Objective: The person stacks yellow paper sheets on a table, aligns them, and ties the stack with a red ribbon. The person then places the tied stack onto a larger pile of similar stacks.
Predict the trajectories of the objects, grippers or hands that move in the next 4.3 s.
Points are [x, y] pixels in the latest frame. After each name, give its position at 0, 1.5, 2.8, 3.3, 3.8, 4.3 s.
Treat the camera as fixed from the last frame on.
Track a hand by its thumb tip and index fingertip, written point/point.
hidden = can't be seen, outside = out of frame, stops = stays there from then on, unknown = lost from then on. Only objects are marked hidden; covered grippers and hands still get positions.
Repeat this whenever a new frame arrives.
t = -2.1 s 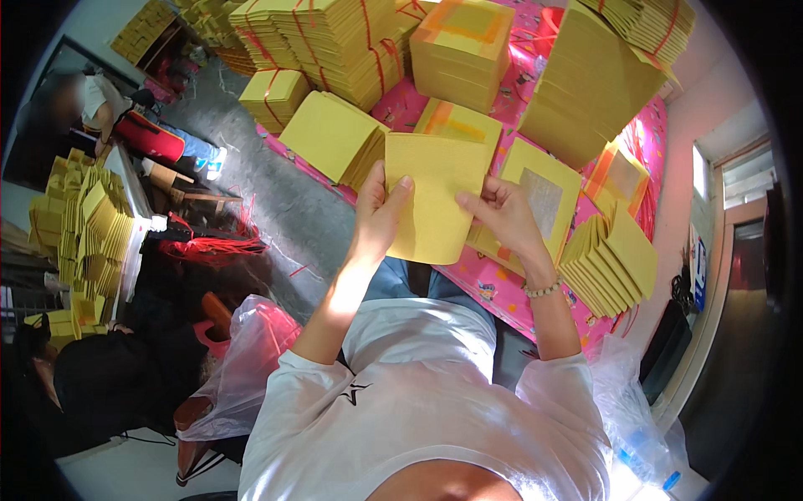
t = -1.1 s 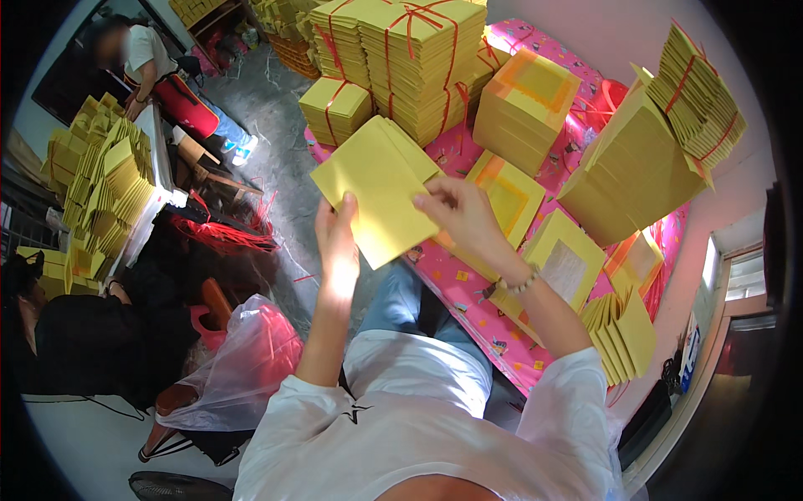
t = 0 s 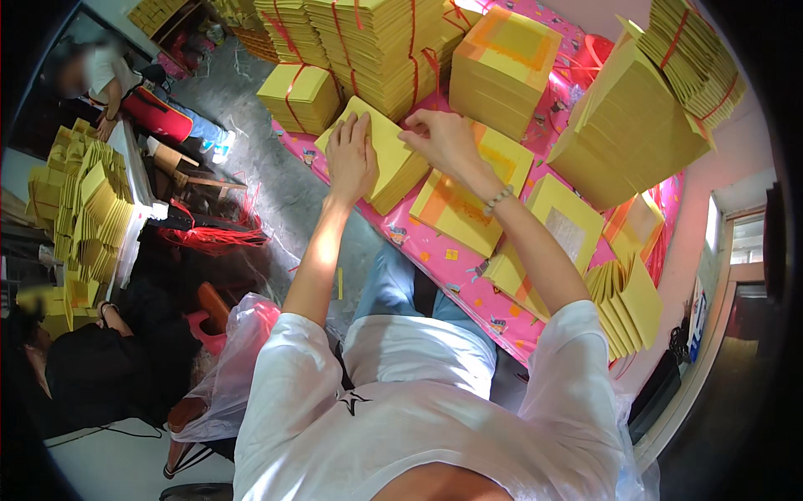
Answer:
folded yellow paper sheet: [368, 148] [354, 144] stops
yellow paper sheet with gold foil: [474, 185] [483, 192] [493, 189] [526, 175] [545, 193] [558, 197]
left hand: [366, 141]/[365, 114] [344, 135]/[343, 114] [442, 218]/[453, 204] [463, 190]/[470, 171] [471, 186]/[463, 155] [496, 192]/[496, 161]
right hand: [407, 136]/[414, 129] [480, 231]/[485, 233] [482, 229]/[486, 233] [516, 201]/[551, 160] [504, 213]/[514, 177] [512, 212]/[522, 177]

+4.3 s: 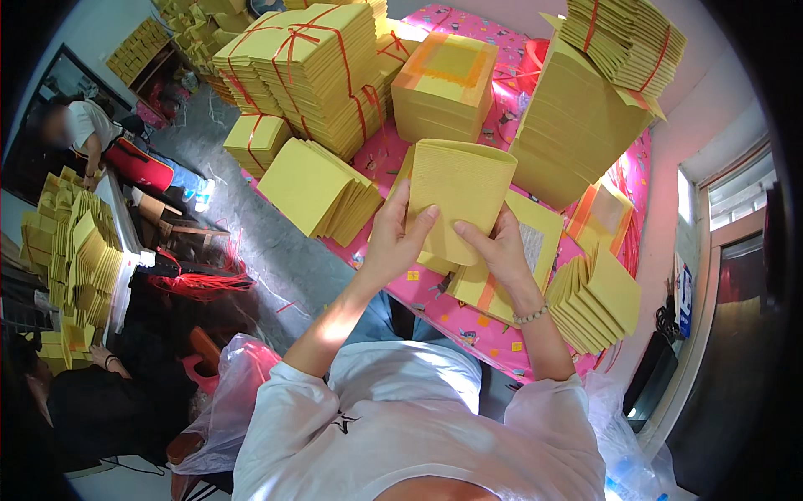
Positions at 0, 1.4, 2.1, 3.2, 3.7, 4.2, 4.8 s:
yellow paper sheet with gold foil: [458, 200] [454, 203] [436, 218] [447, 241] [430, 267] [400, 262] [347, 261]
left hand: [437, 210]/[434, 181] [439, 206]/[432, 175] [422, 217]/[421, 199] [434, 229]/[435, 202] [418, 255]/[418, 227] [383, 254]/[381, 224] [328, 263]/[319, 238]
right hand: [456, 226]/[465, 192] [463, 218]/[466, 192] [442, 235]/[443, 213] [469, 208]/[461, 204] [462, 235]/[455, 244] [428, 272]/[421, 272] [398, 287]/[390, 284]

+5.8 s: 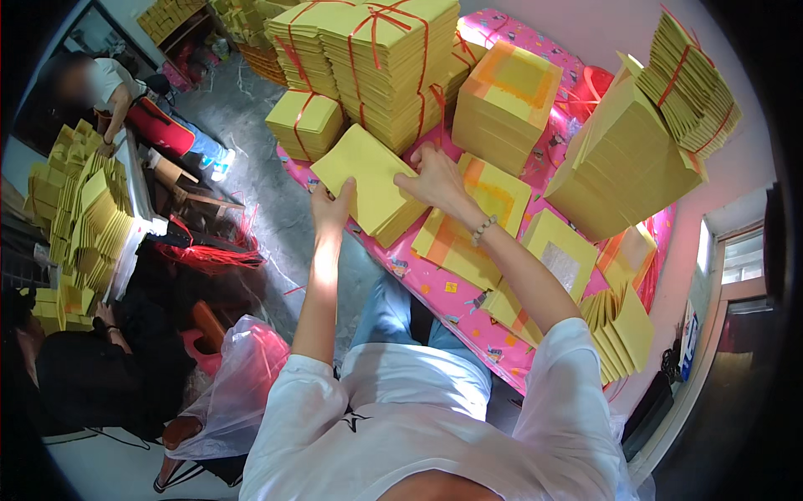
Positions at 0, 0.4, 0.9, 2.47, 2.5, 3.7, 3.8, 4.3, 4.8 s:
yellow paper sheet with gold foil: [364, 177] [359, 177] [311, 207] [638, 319] [634, 319] hidden hidden hidden hidden
stack of folded yellow paper: [375, 192] [366, 186] [323, 221] [630, 323] [627, 322] [649, 296] [633, 282] [584, 252] [587, 254]
fanned stack of folded yellow paper: [620, 331] [620, 331] [620, 331] [620, 331] [620, 331] [609, 329] [593, 313] hidden hidden
left hand: [352, 180]/[349, 176] [332, 196]/[334, 193] [293, 221]/[303, 220] [569, 367]/[567, 360] [570, 366]/[568, 359] [604, 315]/[592, 296] [584, 281]/[570, 271] [540, 211]/[525, 223] [578, 234]/[551, 181]
right hand: [401, 176]/[419, 163] [384, 180]/[385, 178] [341, 218]/[361, 200] [655, 317]/[640, 292] [648, 318]/[635, 292] [673, 285]/[657, 278] [664, 270]/[647, 265] [622, 247]/[599, 241] [621, 238]/[595, 232]

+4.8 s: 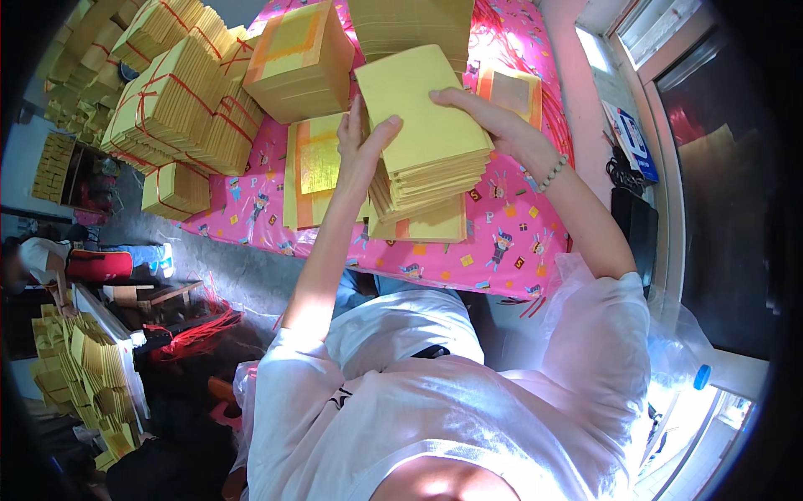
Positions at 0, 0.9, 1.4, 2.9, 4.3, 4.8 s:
stack of folded yellow paper: [423, 129] [408, 128] [409, 125] [407, 134] [414, 122] [409, 125]
left hand: [392, 120]/[356, 95] [331, 114]/[370, 109] [348, 144]/[365, 143] [354, 168]/[375, 164] [370, 130]/[356, 103] [345, 125]/[352, 116]
right hand: [434, 91]/[426, 105] [456, 88]/[428, 97] [482, 134]/[443, 134] unknown

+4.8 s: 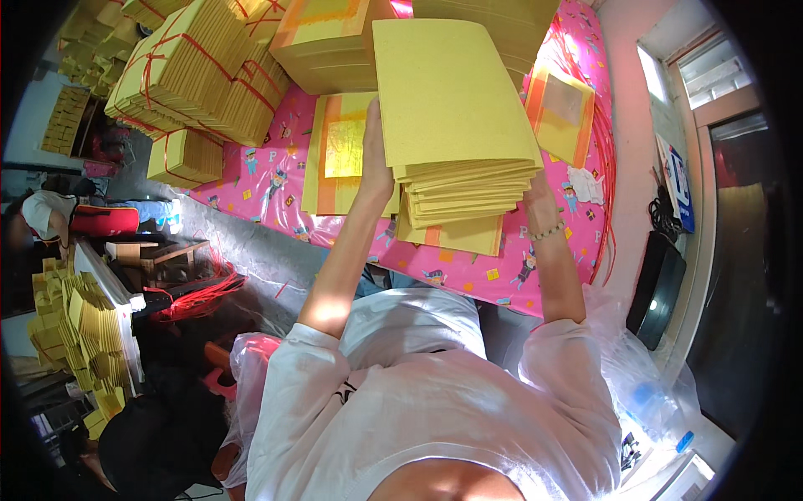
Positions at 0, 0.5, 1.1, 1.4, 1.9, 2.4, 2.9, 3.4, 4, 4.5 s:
stack of folded yellow paper: [455, 119] [458, 124] [461, 123] [464, 127] [472, 128] [477, 127] [476, 128] [478, 124] [466, 121] [450, 122]
left hand: [385, 109]/[391, 97] [423, 112]/[405, 80] [373, 73]/[404, 81] [394, 69]/[405, 75] [395, 72]/[411, 78] [400, 74]/[411, 83] [401, 80]/[413, 85] [401, 83]/[418, 91] [372, 120]/[389, 101] [383, 136]/[398, 120]

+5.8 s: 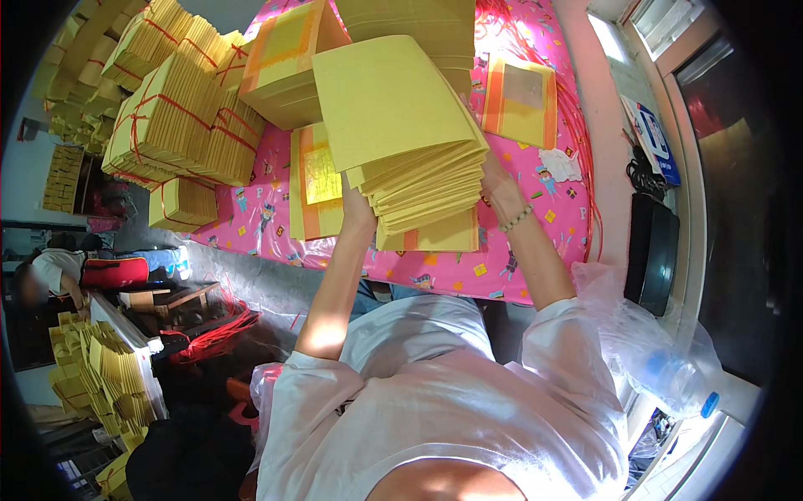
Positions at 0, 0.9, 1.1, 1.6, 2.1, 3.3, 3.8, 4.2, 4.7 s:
stack of folded yellow paper: [404, 132] [430, 126] [429, 122] [422, 128] [427, 130] [413, 138] [409, 142] [413, 143] [414, 146]
left hand: [351, 156]/[368, 149] [340, 54]/[384, 60] [344, 54]/[380, 58] [344, 65]/[372, 69] [343, 67]/[373, 66] [374, 142]/[336, 112] [375, 157]/[345, 109] [383, 165]/[353, 114] [389, 179]/[356, 120]
right hand: [463, 96]/[424, 101] [442, 242]/[444, 240] [433, 238]/[439, 236] [431, 234]/[439, 237] [502, 231]/[503, 242] [457, 107]/[445, 83] [467, 113]/[445, 82] [467, 116]/[447, 84] [462, 127]/[443, 88]

